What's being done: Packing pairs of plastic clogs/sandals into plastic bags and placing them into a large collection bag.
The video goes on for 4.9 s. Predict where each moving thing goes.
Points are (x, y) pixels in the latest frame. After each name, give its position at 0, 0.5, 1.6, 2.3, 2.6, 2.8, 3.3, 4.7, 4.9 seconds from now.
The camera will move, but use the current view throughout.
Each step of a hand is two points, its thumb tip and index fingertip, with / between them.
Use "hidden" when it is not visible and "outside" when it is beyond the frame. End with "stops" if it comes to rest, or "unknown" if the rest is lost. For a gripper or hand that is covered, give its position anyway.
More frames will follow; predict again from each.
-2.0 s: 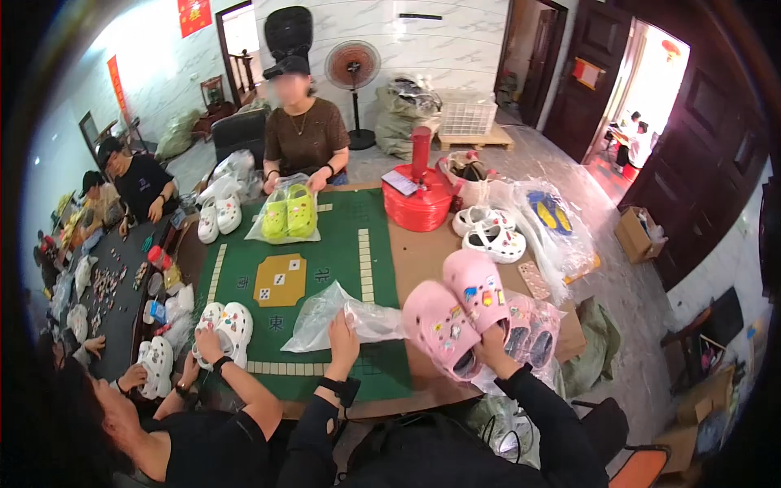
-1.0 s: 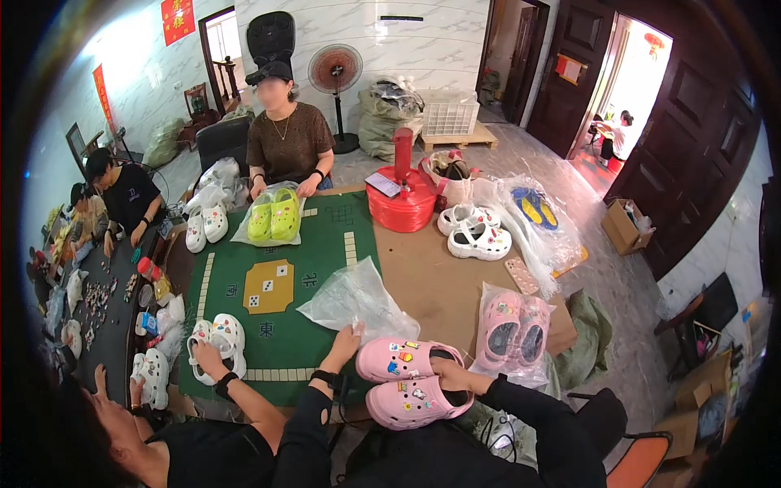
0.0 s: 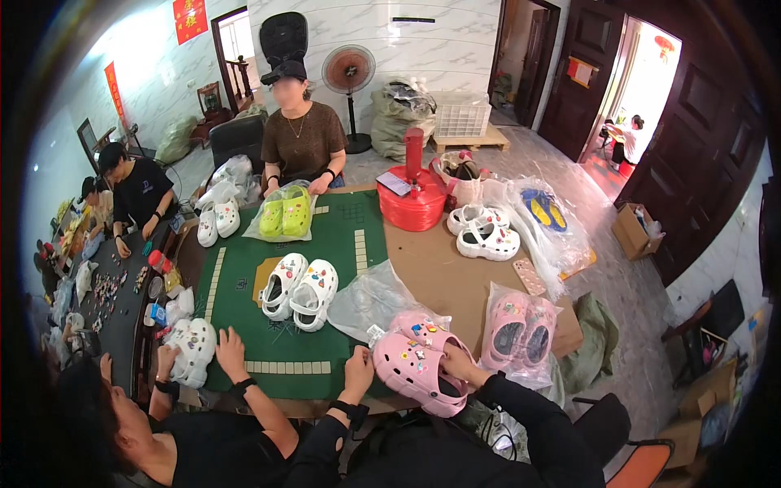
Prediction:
pair of pink clogs with charms: (422, 362) (425, 360) (396, 364) (395, 365) (396, 364) (396, 363) (397, 363) (403, 367) (404, 365)
clear plastic shoe bag: (378, 307) (379, 308) (384, 314) (384, 313) (384, 312) (384, 313) (385, 312) (397, 317) (401, 315)
left hand: (370, 356)/(368, 353) (377, 361)/(374, 358) (361, 374)/(358, 369) (367, 374)/(362, 373) (367, 375)/(362, 375) (367, 378)/(363, 378) (366, 381)/(362, 381) (375, 385)/(375, 380) (377, 388)/(380, 379)
right hand: (439, 358)/(432, 345) (441, 357)/(437, 344) (406, 369)/(406, 363) (418, 353)/(420, 347) (420, 353)/(423, 352) (419, 352)/(420, 346) (421, 354)/(419, 349) (403, 374)/(394, 364) (417, 371)/(411, 356)

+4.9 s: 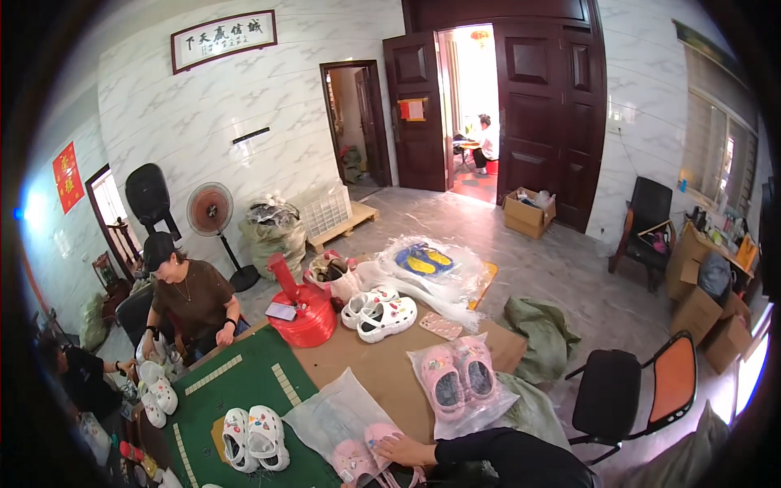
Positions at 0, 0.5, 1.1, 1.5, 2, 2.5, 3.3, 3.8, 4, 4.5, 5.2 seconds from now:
pair of pink clogs with charms: (376, 459) (378, 464) (379, 464) (380, 464) (374, 452) (360, 440) (347, 439) (349, 441) (353, 443) (332, 411) (362, 433)
clear plastic shoe bag: (343, 422) (348, 426) (348, 430) (349, 428) (350, 425) (356, 437) (349, 441) (347, 442) (350, 446) (332, 413) (365, 438)
left hand: outside/(361, 481) outside/(351, 487) outside/(355, 486) (350, 484)/(355, 485) (336, 469)/(341, 473) (325, 467)/(332, 469) (307, 463)/(317, 465) (298, 471)/(309, 475) (290, 474)/(302, 478) (279, 431)/(280, 432) outside
right hand: (391, 457)/(376, 449) (418, 449)/(417, 442) (407, 448)/(416, 436) (407, 451)/(404, 450) (402, 434)/(401, 435) (396, 418)/(398, 420) (389, 402)/(393, 410) (394, 408)/(402, 412) (397, 406)/(405, 411) (380, 367)/(381, 375) (413, 421)/(414, 424)

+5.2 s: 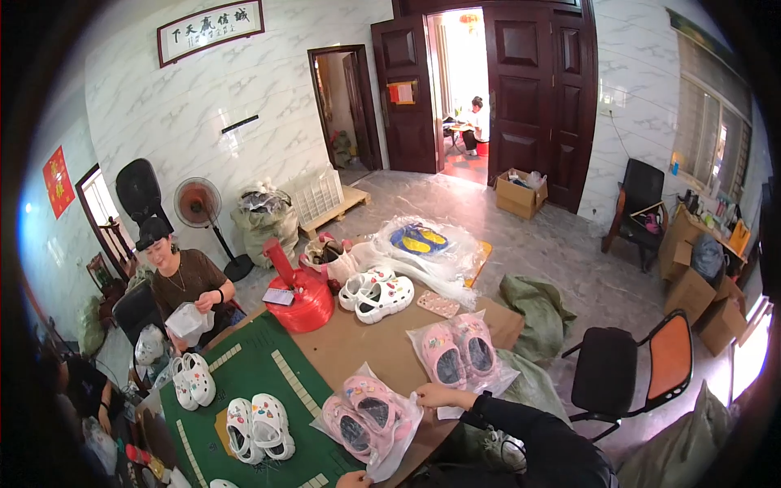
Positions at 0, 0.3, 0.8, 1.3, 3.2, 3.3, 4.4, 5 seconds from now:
pair of pink clogs with charms: (366, 416) (367, 420) (367, 420) (366, 420) (579, 429) (573, 430) (522, 404) (520, 399)
clear plastic shoe bag: (369, 421) (374, 428) (375, 428) (373, 428) (580, 435) (575, 436) (526, 413) (526, 408)
left hand: (366, 476)/(366, 475) (372, 485)/(370, 486) (377, 486)/(372, 481) outside (492, 445)/(475, 451) (489, 449)/(474, 453) (450, 463)/(445, 467) (465, 460)/(455, 464)
right hand: (416, 401)/(417, 404) (423, 406)/(426, 407) (389, 412)/(394, 409) (366, 434)/(379, 421) (576, 438)/(583, 441) (573, 441)/(579, 442) (501, 419)/(504, 419) (498, 407)/(504, 412)

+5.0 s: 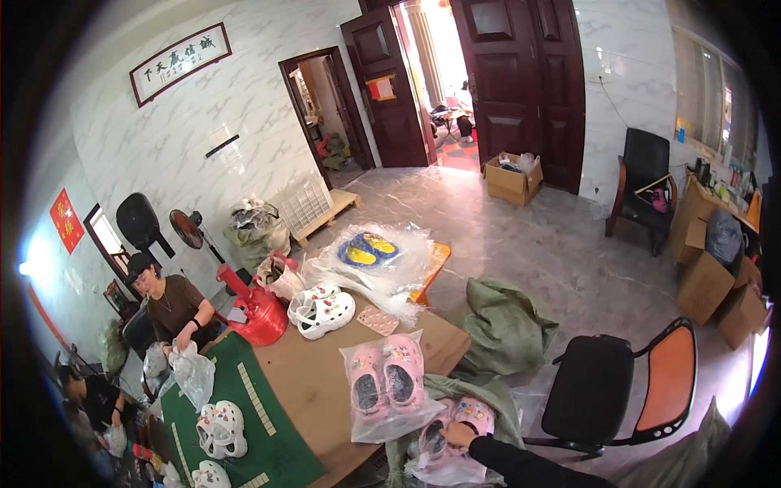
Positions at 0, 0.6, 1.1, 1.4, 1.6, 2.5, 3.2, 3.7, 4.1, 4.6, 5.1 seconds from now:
pair of pink clogs with charms: (454, 431) (459, 428) (460, 428) (460, 428) (460, 428) (460, 428) (466, 418) (473, 417) (467, 419) (474, 419) (467, 416)
clear plastic shoe bag: (453, 444) (459, 439) (459, 437) (459, 437) (459, 437) (459, 437) (465, 428) (471, 423) (462, 426) (470, 425) (461, 423)
large green woven sack: (458, 427) (453, 441) (449, 447) (453, 445) (456, 444) (466, 437) (461, 438) (454, 439) (452, 442) (456, 440) (458, 440)
left hand: (411, 478)/(403, 480) outside outside outside outside outside outside outside outside outside outside
right hand: (442, 432)/(452, 436) (472, 429)/(493, 420) (493, 433)/(490, 437) (490, 438)/(488, 440) (493, 439)/(494, 439) (534, 424)/(534, 424) (450, 446)/(438, 432) (490, 432)/(493, 426) (471, 433)/(476, 424) (479, 436)/(481, 431) (455, 450)/(455, 428)

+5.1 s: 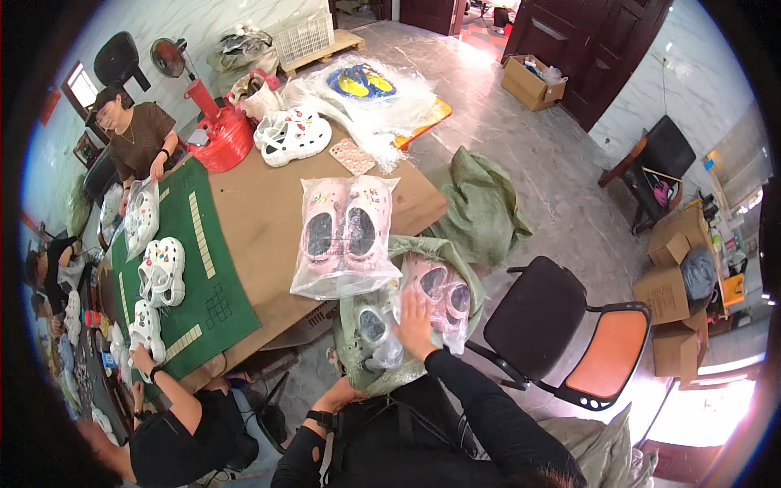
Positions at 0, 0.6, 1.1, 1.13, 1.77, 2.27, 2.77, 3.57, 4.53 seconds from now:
pair of pink clogs with charms: (437, 293) (444, 285) (444, 285) (444, 285) (444, 285) (444, 285) (444, 285) (437, 266) (413, 281)
clear plastic shoe bag: (436, 301) (448, 292) (448, 292) (448, 292) (448, 292) (448, 292) (448, 292) (440, 265) (411, 277)
left hand: (368, 393)/(372, 378) (369, 391)/(370, 378) (377, 385)/(376, 377) (377, 384)/(376, 377) (376, 377)/(371, 382) (370, 382)/(368, 377) (370, 379)/(365, 380) (412, 324)/(400, 306) (362, 338)/(364, 330)
right hand: (397, 326)/(404, 301) (422, 371)/(435, 366) (450, 350)/(455, 350) (452, 347)/(456, 345) (462, 341)/(472, 313) (461, 312)/(485, 295) (491, 286)/(489, 289) (503, 291)/(499, 301) (460, 299)/(468, 290)

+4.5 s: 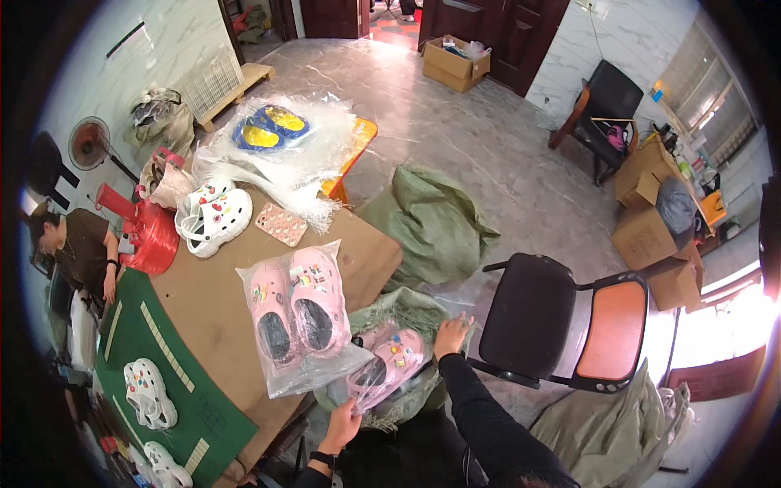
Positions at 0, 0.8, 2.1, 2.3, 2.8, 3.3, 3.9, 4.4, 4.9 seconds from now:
pair of pink clogs with charms: (387, 362) (385, 370) (414, 368) (414, 368) (423, 353) (419, 367) stops
clear plastic shoe bag: (383, 368) (381, 377) (414, 380) (414, 380) (424, 362) (418, 374) stops
large green woven sack: (393, 360) (399, 362) (404, 367) (409, 365) (399, 373) (396, 378) (383, 380) (381, 373) (389, 378)
left hand: (358, 413)/(357, 405) (357, 416)/(358, 405) (384, 438)/(373, 423) (370, 437)/(368, 437) (364, 455)/(363, 453) (362, 455)/(360, 455) (362, 453)/(363, 451) (340, 445)/(342, 437) (350, 438)/(348, 433)
right hand: (442, 332)/(448, 321) (451, 338)/(469, 317) (477, 329)/(472, 332) (486, 321)/(484, 323) (394, 390)/(387, 376) (377, 429)/(383, 421) (405, 440)/(409, 436) (387, 421)/(387, 412) (303, 355)/(312, 347)

